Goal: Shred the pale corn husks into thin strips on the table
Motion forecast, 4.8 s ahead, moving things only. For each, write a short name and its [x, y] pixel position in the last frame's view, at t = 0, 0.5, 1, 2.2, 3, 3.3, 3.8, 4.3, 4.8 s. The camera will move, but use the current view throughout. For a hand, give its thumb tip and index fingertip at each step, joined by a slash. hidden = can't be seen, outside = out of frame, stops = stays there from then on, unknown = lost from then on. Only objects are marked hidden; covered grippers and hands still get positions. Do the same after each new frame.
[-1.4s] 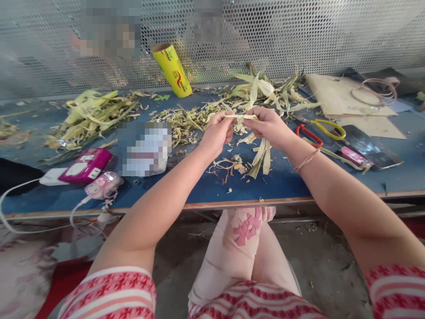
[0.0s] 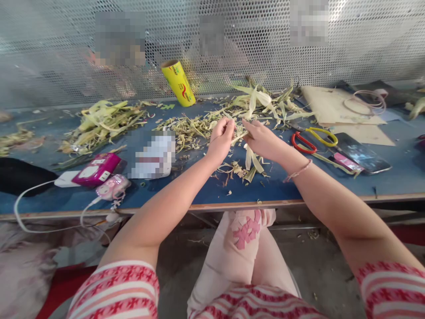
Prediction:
pale corn husk piece: [238, 137] [232, 132] [232, 134] [239, 137] [241, 138] [244, 133] [249, 131] stops
right hand: [244, 135]/[238, 122] [242, 135]/[236, 132] [234, 138]/[230, 131] [234, 138]/[232, 121] [237, 135]/[234, 122] [234, 131]/[235, 120] [237, 131]/[236, 124] stops

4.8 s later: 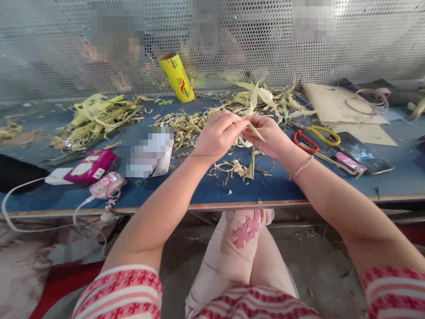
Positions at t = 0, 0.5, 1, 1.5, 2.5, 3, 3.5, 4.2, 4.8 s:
pale corn husk piece: [254, 129] [253, 131] [253, 130] [254, 130] [253, 130] [254, 131] [252, 131] [247, 134] [245, 136]
left hand: [243, 128]/[248, 125] [243, 128]/[247, 126] [245, 129]/[244, 127] [244, 126]/[244, 127] [244, 131]/[249, 128] [245, 130]/[247, 131] [240, 126]/[241, 128] [235, 119]/[236, 121] [247, 138]/[243, 128]
right hand: [237, 127]/[236, 122] [237, 125]/[236, 122] [238, 124]/[235, 121] [237, 124]/[236, 122] [239, 124]/[239, 123] [237, 124]/[237, 122] [237, 125]/[239, 124] [234, 132]/[235, 124] [248, 130]/[239, 124]

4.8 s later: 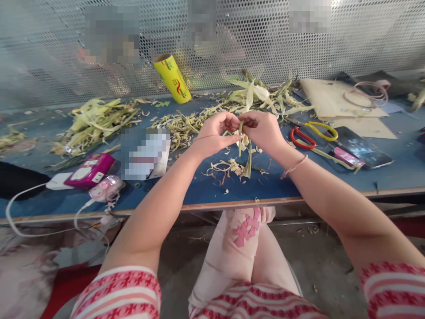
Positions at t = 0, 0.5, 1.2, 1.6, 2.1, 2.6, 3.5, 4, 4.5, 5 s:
pale corn husk piece: [240, 135] [240, 136] [237, 136] [238, 132] [235, 133] [233, 133] [233, 129] [232, 130] [232, 135] [234, 136]
left hand: [242, 137]/[237, 126] [246, 136]/[235, 132] [241, 140]/[236, 130] [239, 134]/[235, 129] [233, 127]/[236, 124] [236, 130]/[236, 135] [231, 132]/[230, 136] [234, 132]/[229, 139] [232, 136]/[228, 143] [234, 141]/[233, 145]
right hand: [243, 128]/[234, 123] [245, 130]/[236, 125] [242, 131]/[237, 126] [240, 133]/[236, 127] [239, 133]/[236, 128] [237, 130]/[237, 125] [235, 132]/[234, 128] [237, 133]/[234, 133] [238, 134]/[237, 137] [240, 135]/[236, 133]

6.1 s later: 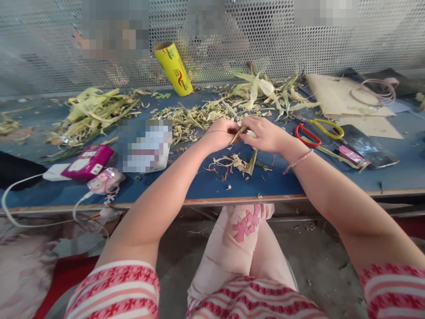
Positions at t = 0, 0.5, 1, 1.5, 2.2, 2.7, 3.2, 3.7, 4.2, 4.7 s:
pale corn husk piece: [237, 135] [235, 133] [236, 137] [233, 133] [233, 132] [235, 129] [233, 132] [236, 129] [236, 124] [235, 125]
left hand: [246, 138]/[241, 140] [247, 136]/[238, 139] [242, 139]/[237, 140] [249, 135]/[240, 138] [251, 136]/[240, 140] [250, 137]/[238, 139] [248, 140]/[239, 140] [245, 136]/[238, 138] [244, 129]/[238, 131] [242, 125]/[235, 128]
right hand: [240, 135]/[243, 135] [242, 129]/[249, 135] [239, 128]/[248, 134] [238, 128]/[247, 133] [238, 128]/[246, 134] [239, 127]/[246, 133] [239, 128]/[245, 135] [243, 118]/[244, 126] [247, 123]/[249, 122] [237, 129]/[247, 133]

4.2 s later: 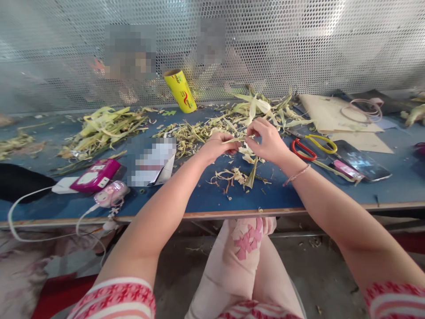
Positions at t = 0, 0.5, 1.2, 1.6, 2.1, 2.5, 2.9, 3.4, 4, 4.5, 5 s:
pale corn husk piece: [236, 140] [236, 141] [234, 137] [241, 140] [247, 142] [250, 144] [252, 146] [253, 148] [252, 148] [262, 143] [269, 132]
left hand: [244, 144]/[238, 146] [242, 141]/[236, 143] [242, 141]/[237, 143] [245, 146]/[237, 149] [247, 143]/[237, 150] [249, 145]/[241, 152] [252, 148]/[245, 153] [250, 148]/[242, 154] [248, 146]/[237, 154] [246, 143]/[237, 152] [238, 139]/[236, 136]
right hand: [246, 139]/[248, 139] [238, 145]/[247, 148] [244, 141]/[248, 148] [248, 131]/[253, 140] [244, 127]/[261, 137] [245, 121]/[260, 137] [246, 119]/[258, 138] [252, 113]/[261, 132] [253, 109]/[262, 129] [264, 102]/[270, 122] [282, 92]/[285, 116]

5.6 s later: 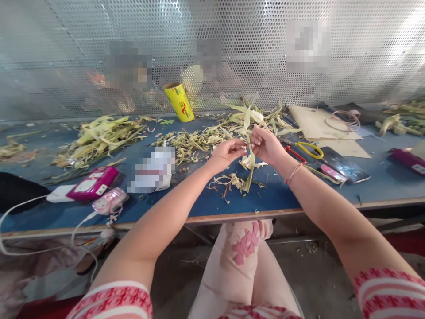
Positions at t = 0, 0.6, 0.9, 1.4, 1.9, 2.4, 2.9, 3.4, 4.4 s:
pale corn husk piece: [249, 144] [238, 136] [239, 149] [237, 143] stops
left hand: [246, 149]/[245, 146] [232, 136]/[226, 142] [238, 136]/[233, 142] [236, 140]/[237, 140] [242, 149]/[240, 148] [239, 143]/[237, 146] [240, 141]/[235, 145] [239, 141]/[234, 145] [237, 144]/[235, 146]
right hand: [252, 121]/[261, 138] [244, 136]/[245, 137] [240, 145]/[240, 147] [242, 142]/[239, 144] [241, 140]/[238, 144] [245, 141]/[239, 144] [243, 143]/[236, 144] [241, 147]/[238, 149] [241, 147]/[239, 149]

